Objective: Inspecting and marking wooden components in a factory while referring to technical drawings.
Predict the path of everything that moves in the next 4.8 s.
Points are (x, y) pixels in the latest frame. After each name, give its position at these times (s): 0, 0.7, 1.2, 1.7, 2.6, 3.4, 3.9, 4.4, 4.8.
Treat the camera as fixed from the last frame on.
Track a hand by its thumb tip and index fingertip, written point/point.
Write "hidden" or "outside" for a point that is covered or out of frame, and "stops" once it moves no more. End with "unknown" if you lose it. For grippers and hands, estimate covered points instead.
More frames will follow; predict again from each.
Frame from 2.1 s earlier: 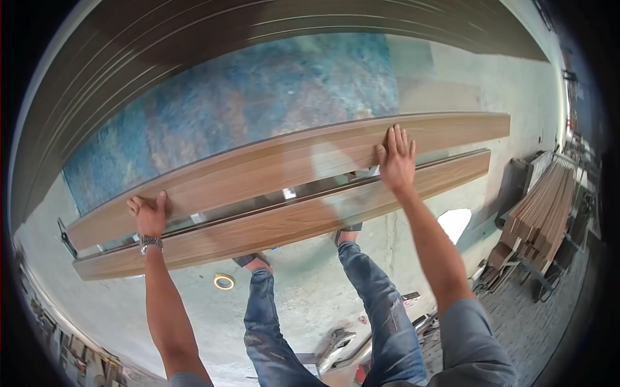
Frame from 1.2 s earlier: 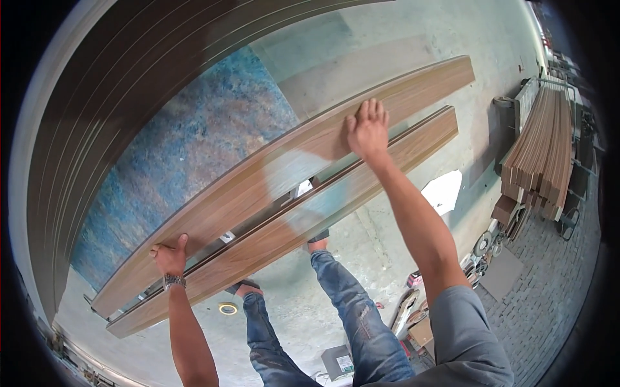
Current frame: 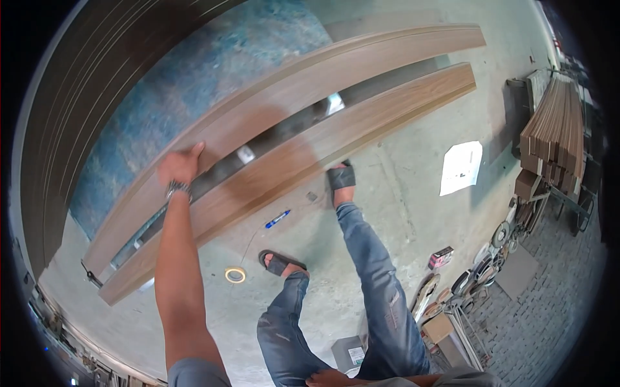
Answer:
long brown wooden plank: (283, 169) (283, 169) (230, 176) (230, 177) (220, 183) (226, 191) stops
long brown wooden plank: (262, 108) (193, 140) stops
roll of masking tape: (234, 275) (234, 275) (234, 275) (234, 275) (234, 275) (234, 275) (199, 284) (213, 249) (221, 220)
left hand: (206, 146)/(183, 161) (192, 188)/(160, 173) (191, 182)/(161, 172) (246, 180)/(215, 173) (228, 200)/(221, 199) (215, 294)/(211, 294) (209, 277)/(208, 277) (223, 258)/(217, 252) (230, 233)/(224, 227)
right hand: (304, 382)/(314, 376) (304, 253)/(301, 251) (286, 147)/(293, 150) (278, 145)/(284, 141) (279, 141)/(281, 137) (248, 217)/(248, 209) (251, 218)/(248, 205) (225, 236)/(211, 221) (232, 197)/(235, 193)

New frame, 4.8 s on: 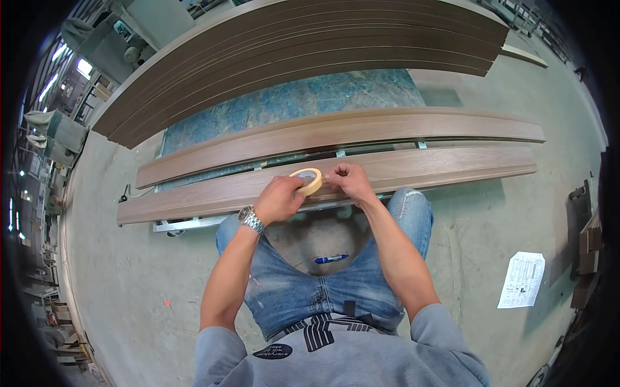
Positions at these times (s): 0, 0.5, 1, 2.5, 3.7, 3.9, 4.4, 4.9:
roll of masking tape: (306, 181) (291, 171) (291, 172) (283, 171) (295, 136) (296, 132) (300, 128) hidden
left hand: (307, 194)/(304, 189) (327, 170)/(315, 162) (322, 167)/(318, 165) (281, 169)/(278, 181) (328, 130)/(314, 122) (326, 126)/(320, 121) (327, 116)/(324, 118) (322, 127)/(316, 123)
right hand: (325, 177)/(328, 178) (348, 166)/(350, 168) (354, 171)/(364, 165) (339, 185)/(352, 167) (347, 129)/(350, 131) (349, 129)/(355, 128) (326, 145)/(335, 127) (313, 144)/(319, 128)

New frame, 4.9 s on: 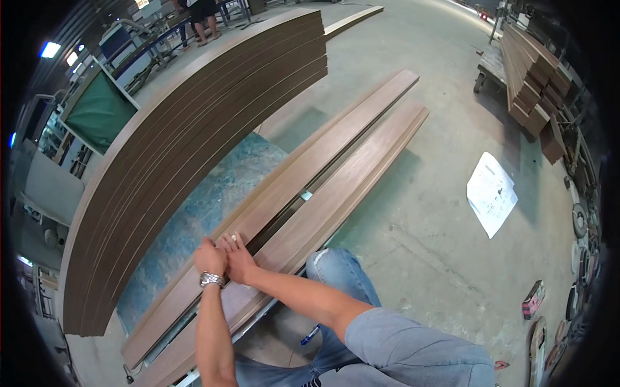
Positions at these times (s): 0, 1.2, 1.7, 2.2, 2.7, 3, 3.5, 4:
blue marker pen: (310, 335) (310, 335) (313, 332) (270, 263) (273, 270) stops
left hand: (219, 244)/(213, 243) (239, 380)/(238, 382) (214, 297)/(204, 296) stops
right hand: (224, 261)/(220, 243) (294, 328)/(295, 325) (319, 329)/(319, 326) (260, 266)/(259, 263) (261, 274)/(264, 270) (259, 275)/(262, 272) (259, 275)/(262, 272) (263, 272)/(265, 268)

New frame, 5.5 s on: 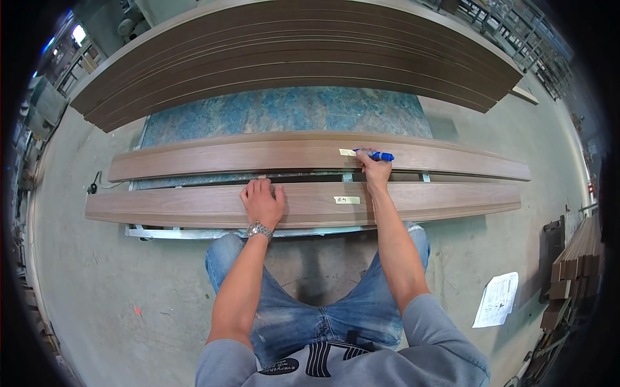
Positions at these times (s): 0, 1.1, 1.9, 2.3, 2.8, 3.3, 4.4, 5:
blue marker pen: (376, 155) (366, 159) (368, 158) (364, 158) (365, 158) (364, 158) (368, 160) (372, 161)

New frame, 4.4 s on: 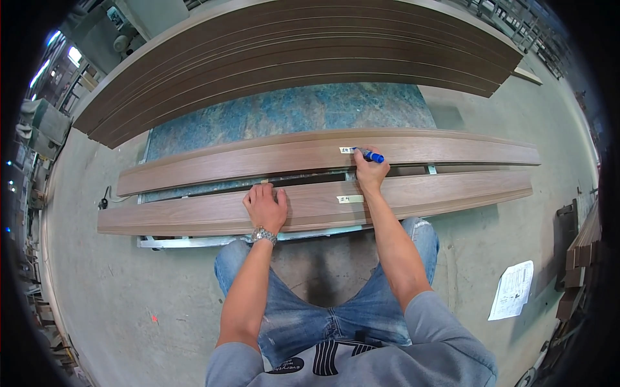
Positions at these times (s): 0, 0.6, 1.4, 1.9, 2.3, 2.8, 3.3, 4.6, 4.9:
blue marker pen: (370, 156) (374, 157) (377, 157) (376, 157) (376, 156) (389, 154) (312, 255) (337, 268) (337, 268)
left hand: (281, 191)/(272, 187) (281, 191)/(271, 186) (282, 190)/(272, 186) (281, 190)/(272, 186) (282, 191)/(272, 187) (282, 189)/(273, 186) (280, 190)/(270, 185) (273, 233)/(284, 185) (275, 239)/(291, 196)
right hand: (358, 151)/(362, 150) (362, 151)/(365, 151) (363, 151)/(368, 151) (363, 152)/(367, 151) (362, 150)/(366, 150) (374, 145)/(377, 144) (329, 262)/(326, 250) (390, 192)/(386, 199) (372, 220)/(365, 235)

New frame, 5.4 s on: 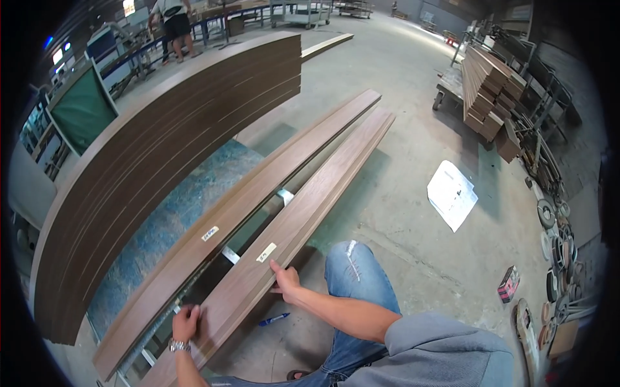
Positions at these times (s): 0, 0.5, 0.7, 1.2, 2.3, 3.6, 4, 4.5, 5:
long brown wooden plank: (254, 273) (254, 278) (265, 285) (443, 330) (485, 114) (501, 51) (499, 41) (500, 43) (496, 49)
left hand: (198, 306)/(193, 304) (219, 298)/(207, 308) (211, 312)/(196, 326) outside (444, 254)/(410, 291) (520, 77)/(512, 87) (495, 70)/(494, 77) (492, 51)/(487, 54) (491, 78)/(481, 78)
right hand: (271, 260)/(277, 268) (278, 257)/(277, 265) (287, 263)/(285, 272) (555, 207)/(497, 251) (510, 81)/(498, 100) (507, 84)/(502, 85) (521, 103)/(517, 106) (532, 126)/(529, 130) (531, 136)/(529, 140)

